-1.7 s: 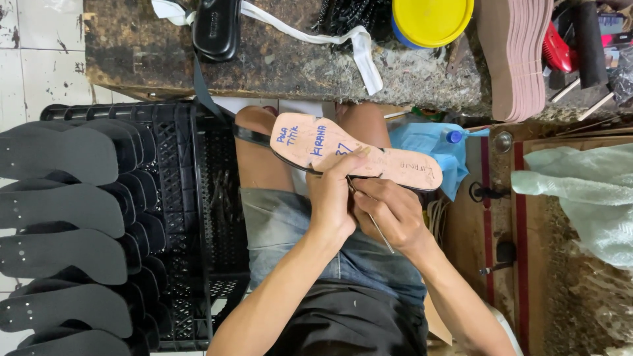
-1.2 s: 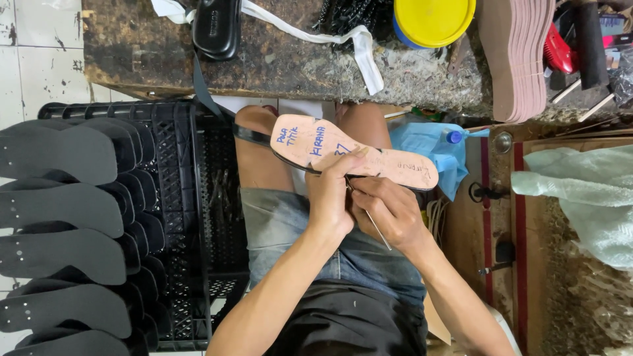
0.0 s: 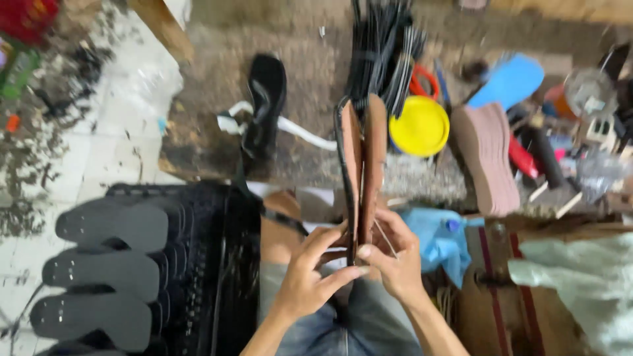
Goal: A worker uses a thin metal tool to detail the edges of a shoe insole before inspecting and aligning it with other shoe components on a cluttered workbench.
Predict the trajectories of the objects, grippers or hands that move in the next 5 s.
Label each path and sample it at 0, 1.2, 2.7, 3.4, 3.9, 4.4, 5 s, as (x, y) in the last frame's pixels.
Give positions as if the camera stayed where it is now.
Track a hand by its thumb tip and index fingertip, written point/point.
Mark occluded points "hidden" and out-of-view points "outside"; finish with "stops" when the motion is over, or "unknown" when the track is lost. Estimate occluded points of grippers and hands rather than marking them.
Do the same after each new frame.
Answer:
pink cardboard insole template marked KIRANA 37: (373, 168) (355, 101) (352, 275) (355, 275) (357, 275) (361, 288) (362, 295)
thin metal marking tool: (385, 237) hidden hidden (379, 281) (388, 280) (401, 276) (418, 282)
black insole with tan underside: (349, 173) outside hidden hidden hidden hidden hidden
black insole with tan underside: (264, 104) hidden (343, 290) (348, 292) (351, 297) (355, 259) (359, 283)
left hand: (361, 271)/(350, 224) (294, 44)/(289, 54) (335, 270)/(322, 235) (339, 269)/(328, 242) (337, 265)/(323, 243) (336, 284)/(324, 261) (333, 302)/(324, 288)
right hand: (360, 247)/(366, 212) (363, 149)/(355, 132) (362, 301)/(372, 280) (362, 306)/(372, 276) (364, 313)/(391, 262) (384, 273)/(378, 265) (384, 283)/(393, 284)

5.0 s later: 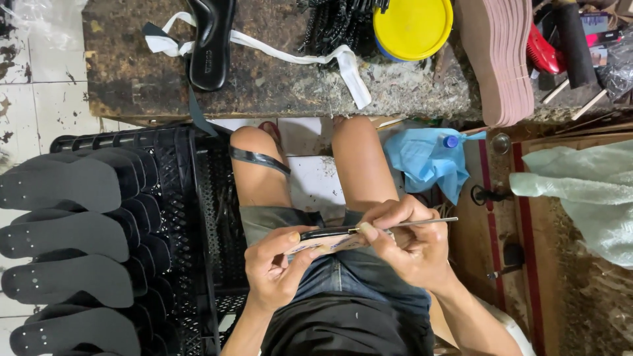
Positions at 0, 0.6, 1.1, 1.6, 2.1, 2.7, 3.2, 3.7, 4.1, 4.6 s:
pink cardboard insole template marked KIRANA 37: (341, 243) (358, 190) (388, 168) (387, 170) (348, 201) (330, 207) (309, 256) (303, 266) (307, 209) (331, 186)
thin metal marking tool: (408, 224) (390, 257) (374, 242) (372, 240) (400, 219) (388, 230) (415, 256) (412, 253) (405, 268) (382, 257)
black insole with tan underside: (334, 232) (364, 207) (384, 190) (387, 193) (350, 225) (339, 237) (309, 233) (302, 247) (315, 227) (327, 208)
left hand: (312, 250)/(297, 239) (316, 187)/(283, 161) (338, 149)/(312, 141) (339, 152)/(312, 144) (318, 180)/(295, 165) (352, 220)/(324, 188) (349, 263)/(337, 245) (340, 271)/(335, 257) (347, 219)/(315, 188) (358, 185)/(339, 181)
right hand: (366, 228)/(377, 229) (354, 240)/(366, 242) (361, 207)/(357, 217) (363, 211)/(359, 222) (392, 212)/(380, 197) (358, 241)/(370, 207) (380, 258)/(381, 254) (373, 256)/(380, 252) (367, 252)/(377, 257) (369, 228)/(367, 238)

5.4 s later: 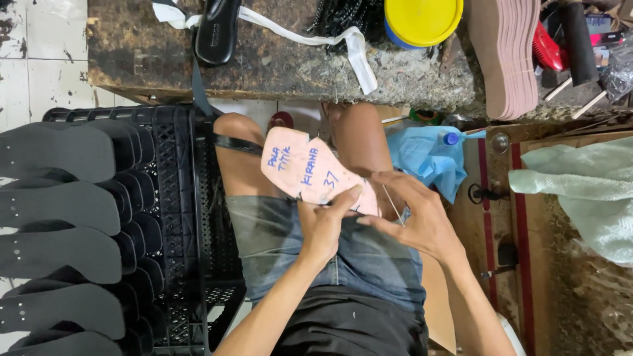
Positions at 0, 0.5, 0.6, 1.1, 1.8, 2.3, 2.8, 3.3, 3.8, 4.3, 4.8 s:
pink cardboard insole template marked KIRANA 37: (331, 179) (330, 187) (328, 181) (358, 162) (355, 160) (345, 159) (314, 104) outside outside outside (356, 173)
thin metal marking tool: (393, 203) (386, 207) (384, 209) (373, 219) (382, 218) (381, 193) (380, 164) outside outside hidden hidden
black insole with tan underside: (336, 206) (328, 215) (324, 202) (355, 182) (351, 180) (342, 179) (316, 146) outside outside outside hidden
left hand: (364, 189)/(340, 176) (321, 182)/(302, 169) (315, 175)/(296, 167) (345, 155)/(329, 150) (342, 155)/(327, 148) (334, 153)/(316, 145) (330, 136)/(294, 86) outside outside outside (319, 217)/(320, 224)
right hand: (367, 215)/(372, 177) (361, 226)/(373, 181) (391, 190)/(389, 179) (351, 191)/(352, 202) (370, 189)/(365, 205) (364, 188)/(365, 196) (341, 187)/(351, 127) outside outside (298, 92)/(318, 50) (309, 217)/(318, 210)

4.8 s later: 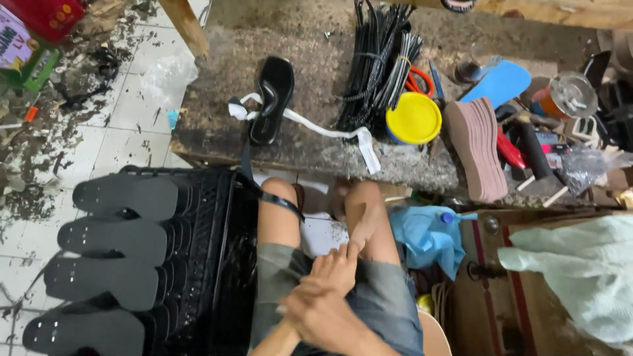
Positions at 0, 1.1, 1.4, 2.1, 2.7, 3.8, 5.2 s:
pink cardboard insole template marked KIRANA 37: (362, 229) (341, 211) (344, 205) (343, 248) (342, 250) (349, 254) (356, 222)
thin metal marking tool: hidden (363, 247) (362, 233) (375, 260) (369, 257) (386, 247) (377, 261)
black insole with tan underside: (272, 99) (275, 96) (277, 103) (339, 275) (335, 270) (342, 232) hidden
left hand: (332, 261)/(331, 270) (296, 138)/(282, 129) (286, 134)/(272, 126) (320, 235)/(297, 209) (327, 241)/(312, 223) (327, 254)/(314, 235) (329, 215)/(306, 200)
right hand: (321, 272)/(328, 267) (341, 253)/(354, 230) (343, 248)/(353, 228) (362, 284)/(366, 255) (350, 278)/(360, 252) (367, 245)/(364, 239) (351, 248)/(361, 251)

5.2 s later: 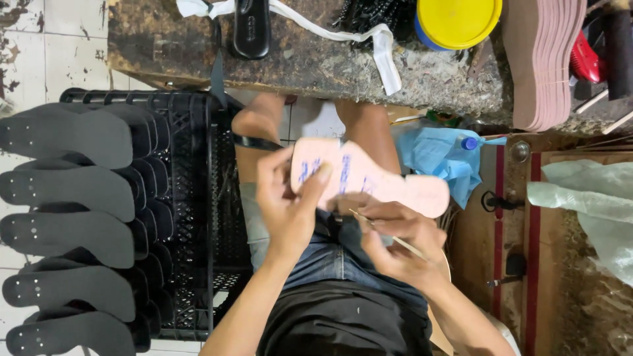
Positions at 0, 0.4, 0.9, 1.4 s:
pink cardboard insole template marked KIRANA 37: (368, 182) (390, 157) (385, 155) (356, 169)
thin metal marking tool: (398, 240) (379, 225) (371, 220) (370, 197)
black insole with tan underside: hidden (389, 178) (387, 178) (354, 188)
left hand: (330, 172)/(295, 150) (339, 135)/(312, 128) (336, 135)/(310, 128) (314, 155)/(295, 150)
right hand: (360, 220)/(375, 226) (364, 191)/(362, 206) (359, 190)/(355, 203) (366, 200)/(368, 195)

